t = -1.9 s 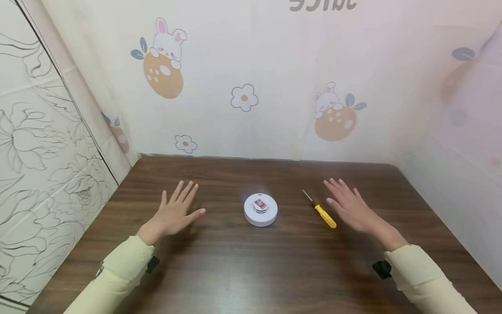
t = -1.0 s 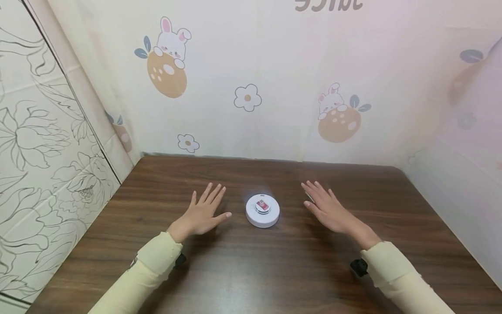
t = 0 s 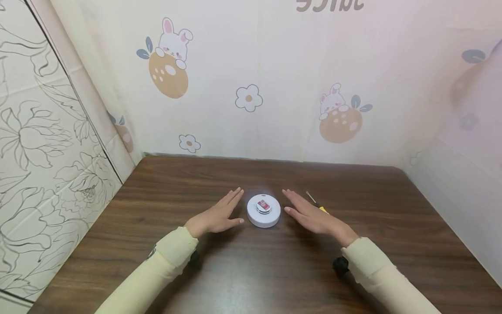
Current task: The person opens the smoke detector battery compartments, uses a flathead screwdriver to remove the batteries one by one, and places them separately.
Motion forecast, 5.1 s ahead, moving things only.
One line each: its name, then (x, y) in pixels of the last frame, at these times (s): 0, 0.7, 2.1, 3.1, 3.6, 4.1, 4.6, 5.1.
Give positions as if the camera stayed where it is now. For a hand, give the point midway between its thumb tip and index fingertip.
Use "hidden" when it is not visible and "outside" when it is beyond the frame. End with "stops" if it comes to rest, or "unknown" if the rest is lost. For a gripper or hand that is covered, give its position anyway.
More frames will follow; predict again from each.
left hand: (250, 206) (259, 211) (266, 214) (266, 211) (266, 209) (264, 209) (261, 205) (260, 207)
right hand: (292, 200) (283, 206) (279, 213) (280, 213) (283, 209) (284, 206) stops

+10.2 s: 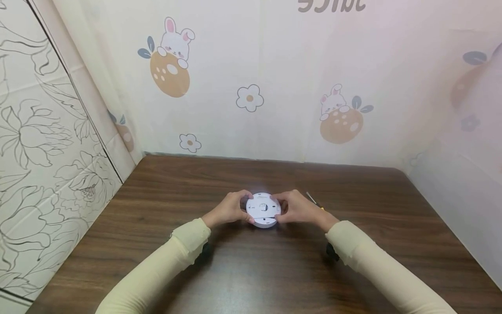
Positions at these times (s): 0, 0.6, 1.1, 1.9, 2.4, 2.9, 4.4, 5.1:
white cover plate: (264, 208) (263, 207) (263, 208) (263, 207) (263, 207) (264, 207) (276, 183) (288, 179)
right hand: (279, 209) (279, 208) (278, 207) (269, 201) (269, 201) (269, 201) (287, 176) (299, 174)

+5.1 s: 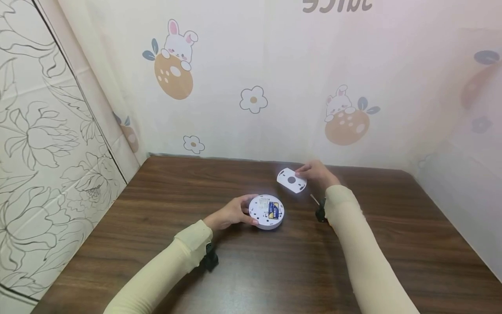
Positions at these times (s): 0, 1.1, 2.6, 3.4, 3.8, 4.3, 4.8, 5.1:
yellow-handled screwdriver: (318, 204) (318, 204) (318, 204) (318, 204) (318, 204) (318, 204) (320, 221) (321, 221)
right hand: (303, 176) (309, 180) (307, 181) (305, 185) (314, 190) (328, 205) (336, 220) (338, 222)

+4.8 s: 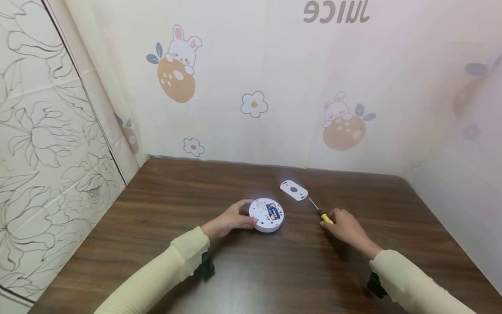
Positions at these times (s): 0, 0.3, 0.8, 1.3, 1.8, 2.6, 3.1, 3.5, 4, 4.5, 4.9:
yellow-handled screwdriver: (325, 217) (326, 218) (328, 215) (321, 204) (312, 201) (303, 197) (302, 199) (304, 200) (305, 203) (303, 206) (302, 206)
right hand: (334, 223) (336, 225) (338, 220) (319, 209) (309, 206) (304, 200) (306, 205) (306, 206) (309, 209) stops

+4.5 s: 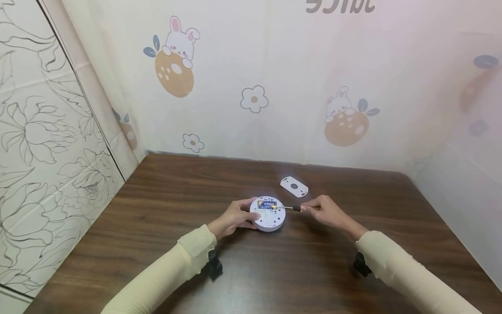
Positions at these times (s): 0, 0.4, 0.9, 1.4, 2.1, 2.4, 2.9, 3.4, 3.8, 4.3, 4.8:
left hand: (266, 209) (266, 209) (266, 209) (266, 209) (266, 208) (266, 209) (265, 210) (258, 215) (258, 207) (264, 203) (264, 205)

